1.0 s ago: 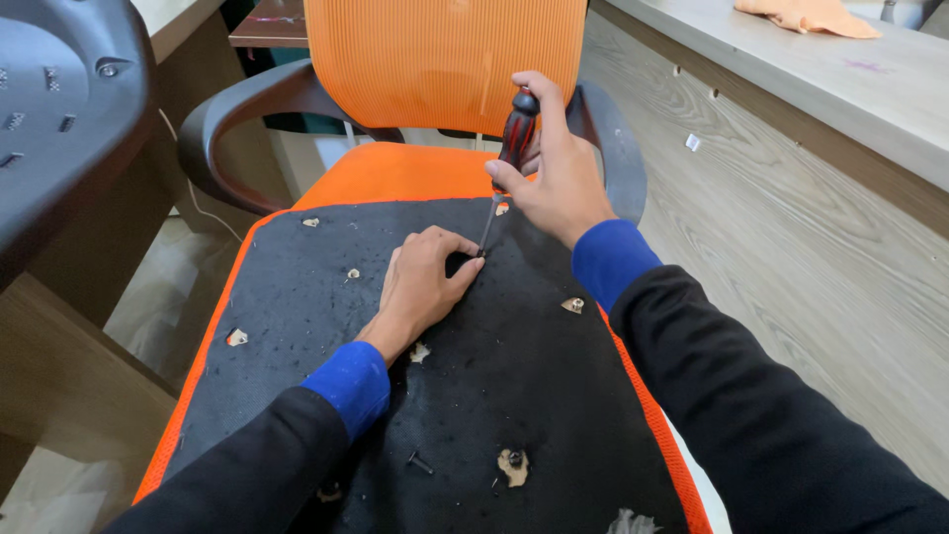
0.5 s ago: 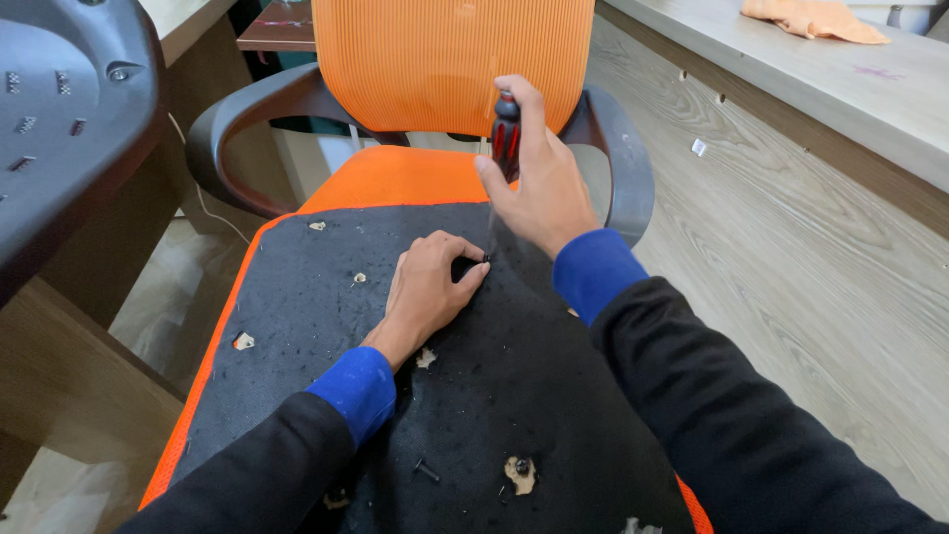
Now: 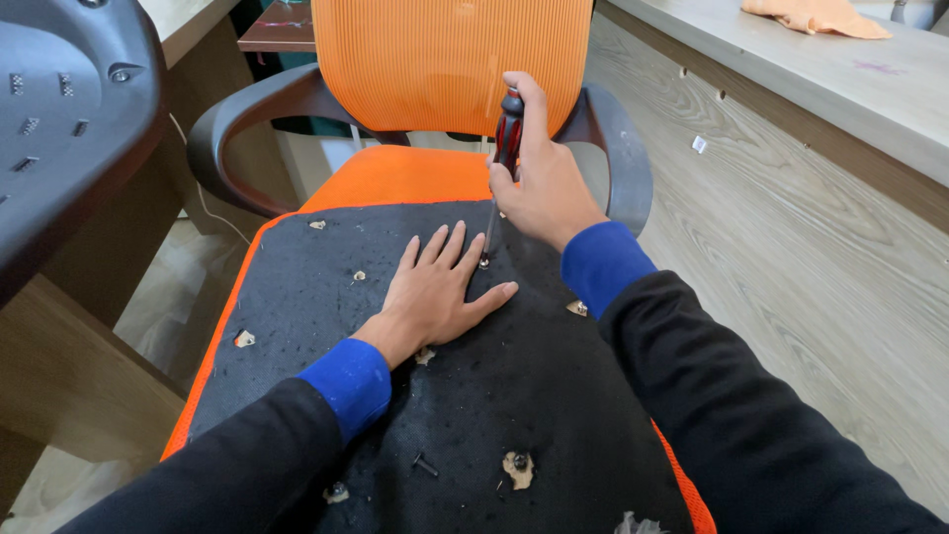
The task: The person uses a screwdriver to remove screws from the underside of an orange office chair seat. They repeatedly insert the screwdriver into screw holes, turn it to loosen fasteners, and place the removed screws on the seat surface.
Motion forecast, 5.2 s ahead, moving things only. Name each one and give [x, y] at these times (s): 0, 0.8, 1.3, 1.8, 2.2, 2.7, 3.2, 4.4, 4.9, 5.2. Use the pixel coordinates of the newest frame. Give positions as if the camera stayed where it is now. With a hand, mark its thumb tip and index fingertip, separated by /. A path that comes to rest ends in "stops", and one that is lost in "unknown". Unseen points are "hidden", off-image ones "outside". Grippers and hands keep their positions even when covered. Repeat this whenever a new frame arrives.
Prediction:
left hand: [508, 292]/[476, 232] [509, 293]/[481, 239] [509, 292]/[481, 238] [508, 288]/[479, 233] [497, 275]/[450, 229] stops
right hand: [492, 168]/[514, 74] [501, 172]/[524, 78] [505, 182]/[538, 90] [498, 174]/[532, 81] [495, 168]/[524, 79] [497, 171]/[518, 70] [500, 179]/[524, 78] [506, 176]/[540, 83] [502, 182]/[533, 91] [498, 178]/[526, 83]

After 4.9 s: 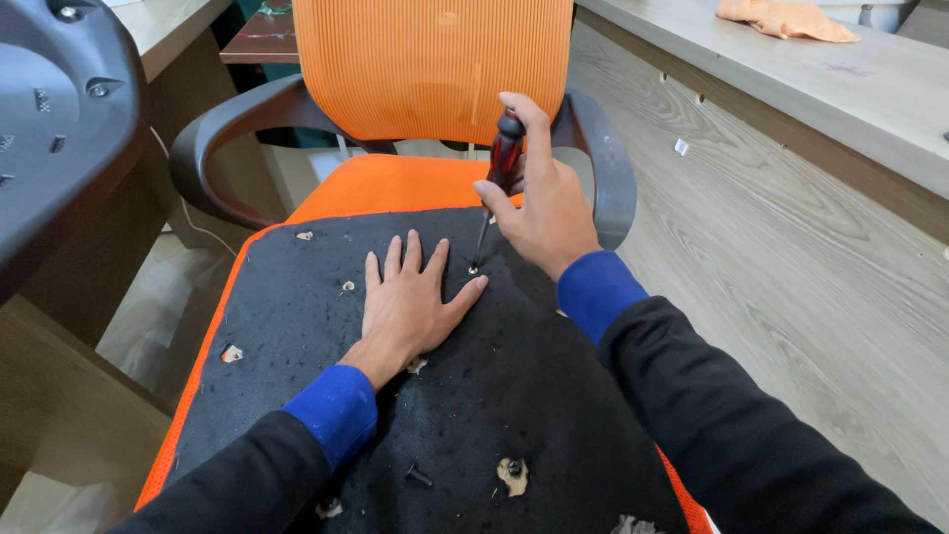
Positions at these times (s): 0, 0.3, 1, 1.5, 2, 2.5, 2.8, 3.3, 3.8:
red and black screwdriver: [500, 174] [496, 169] [505, 174] [489, 173] [480, 170] [482, 170] [489, 172] stops
left hand: [481, 283]/[439, 240] [480, 284]/[439, 240] [478, 287]/[459, 247] [464, 282]/[464, 264] stops
right hand: [486, 191]/[513, 100] [482, 186]/[506, 93] [484, 185]/[519, 88] [472, 179]/[497, 84] [471, 189]/[490, 88] [468, 193]/[484, 97] [474, 185]/[496, 92] [469, 195]/[487, 108] [471, 177]/[494, 90]

